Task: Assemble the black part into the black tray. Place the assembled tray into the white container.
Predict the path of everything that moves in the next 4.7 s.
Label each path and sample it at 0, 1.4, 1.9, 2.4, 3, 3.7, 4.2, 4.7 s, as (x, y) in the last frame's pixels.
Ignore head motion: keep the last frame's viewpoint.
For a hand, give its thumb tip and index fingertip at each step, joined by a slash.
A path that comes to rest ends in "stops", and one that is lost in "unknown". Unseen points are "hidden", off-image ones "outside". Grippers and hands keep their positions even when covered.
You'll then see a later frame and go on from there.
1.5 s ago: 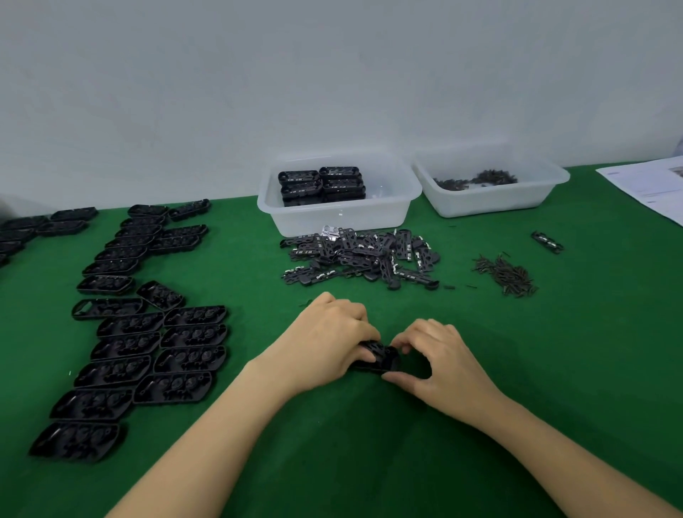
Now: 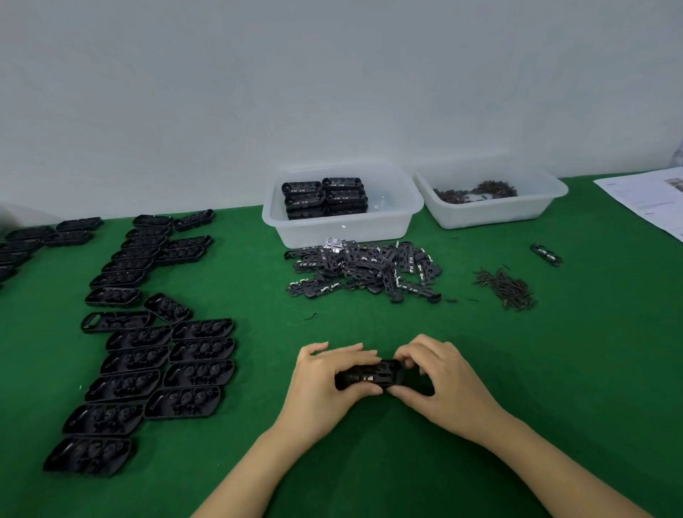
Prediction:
black plastic tray: (369, 375) (372, 374) (374, 371) (369, 371) (375, 370) (359, 229) hidden hidden
black insert with metal contacts: (369, 373) (377, 372) (381, 370) (377, 369) (381, 368) (360, 232) hidden hidden
left hand: (384, 391)/(386, 358) (358, 391)/(369, 372) (359, 391)/(368, 372) (356, 393)/(366, 375) (356, 395)/(367, 376) (313, 354)/(311, 341) unknown
right hand: (384, 390)/(388, 365) (472, 294)/(474, 287) (394, 347)/(397, 352) (381, 371)/(384, 369) (385, 372)/(381, 357) (354, 228)/(355, 212) unknown

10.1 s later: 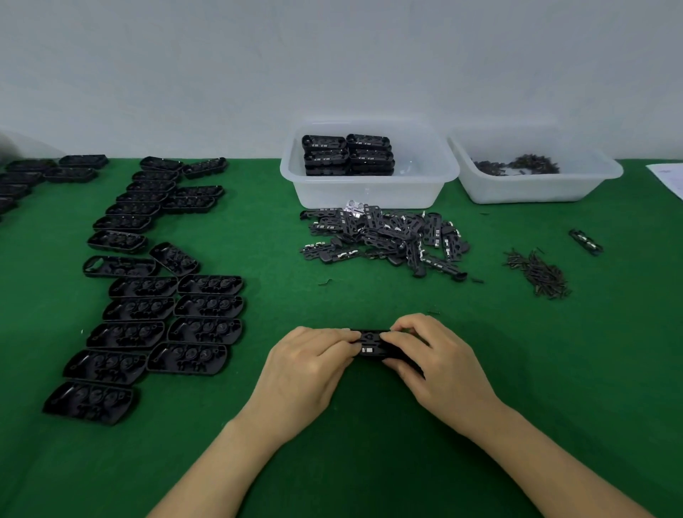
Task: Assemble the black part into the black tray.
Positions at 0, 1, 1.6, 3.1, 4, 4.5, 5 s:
black insert with metal contacts: (369, 344) (372, 341) (391, 325) hidden (449, 309) (451, 306) (377, 325)
left hand: (353, 353)/(358, 350) (372, 344)/(350, 340) (388, 295)/(375, 297) (364, 353)/(360, 325) (359, 336)/(356, 335) (360, 322)/(356, 321) (383, 346)/(388, 309)
right hand: (388, 364)/(387, 339) (383, 357)/(389, 330) (381, 340)/(388, 315) (411, 317)/(415, 302) (376, 342)/(385, 337) (455, 312)/(457, 292) (388, 335)/(393, 315)

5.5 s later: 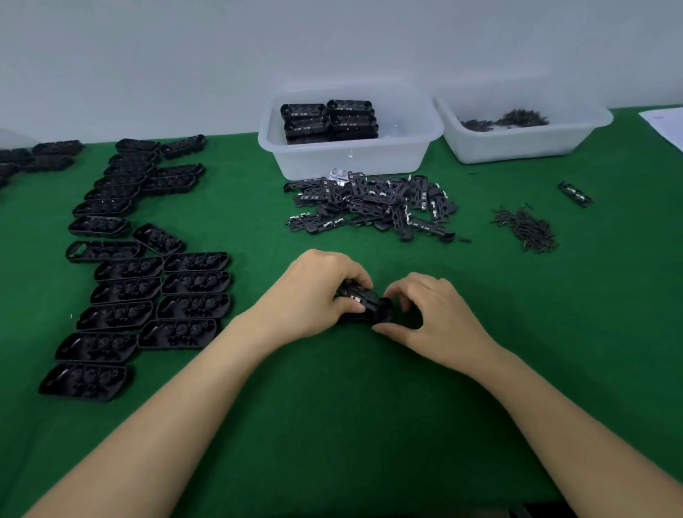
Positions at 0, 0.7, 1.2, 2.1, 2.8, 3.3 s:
black insert with metal contacts: (363, 299) (361, 310) (361, 311) (352, 311) stops
left hand: (364, 305)/(372, 285) (369, 323)/(370, 290) (344, 327)/(351, 311) (347, 325)/(344, 294) (343, 330)/(345, 319) (345, 327)/(346, 316)
right hand: (367, 326)/(381, 297) (368, 324)/(381, 302) (367, 324)/(380, 302) (378, 292)/(379, 294) (373, 312)/(377, 289) (367, 311)/(374, 293)

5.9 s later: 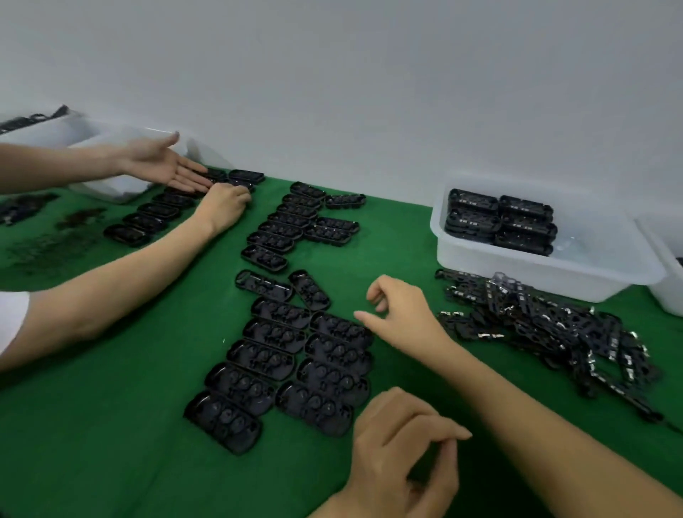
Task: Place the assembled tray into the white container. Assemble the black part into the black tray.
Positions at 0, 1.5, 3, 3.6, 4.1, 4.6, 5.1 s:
black insert with metal contacts: hidden hidden outside outside (597, 487) (568, 494) (597, 506)
black insert with metal contacts: hidden hidden (573, 445) (613, 418) stops
left hand: (475, 437)/(490, 451) (468, 344)/(457, 331) (610, 478)/(578, 419) (649, 461)/outside (604, 515)/(609, 475) (567, 496)/(583, 477) (583, 495)/(606, 486)
right hand: (352, 312)/(366, 300) (601, 511)/(587, 450) outside outside (613, 480)/(599, 466) outside/(573, 476) outside/(591, 483)

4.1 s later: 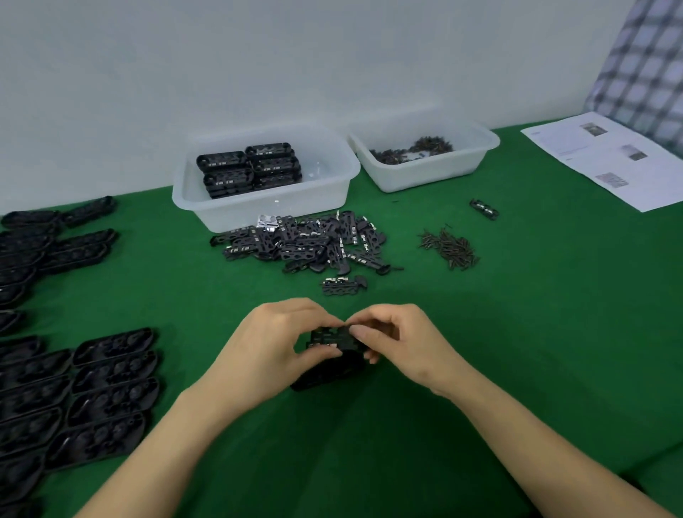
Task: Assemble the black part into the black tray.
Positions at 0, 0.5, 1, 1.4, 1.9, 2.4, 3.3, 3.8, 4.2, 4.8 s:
black plastic tray: (327, 372) (329, 366) (341, 361) (348, 359) (336, 358) (335, 355) (335, 354) (351, 351) stops
black insert with metal contacts: (337, 340) (334, 355) (348, 351) (354, 345) (341, 355) (337, 355) (338, 353) (341, 353) hidden hidden
small dark spring: (398, 269) (398, 269) (398, 269) (398, 269) (398, 269) (398, 269) (397, 269) (354, 308) (427, 287) (441, 331)
left hand: (343, 355)/(343, 326) (329, 358)/(338, 338) (338, 350)/(352, 334) (341, 336)/(361, 333) (340, 371)/(345, 345) (319, 363)/(320, 356) (326, 370)/(335, 349) (354, 320)/(352, 308) (382, 292)/(382, 289) (434, 246)/(417, 228)
right hand: (347, 328)/(340, 324) (336, 376)/(342, 341) (341, 372)/(353, 337) (339, 370)/(352, 336) (341, 370)/(353, 340) (341, 369)/(352, 341) (397, 264)/(398, 264) (348, 320)/(341, 318) (424, 289)/(424, 288) (442, 330)/(438, 331)

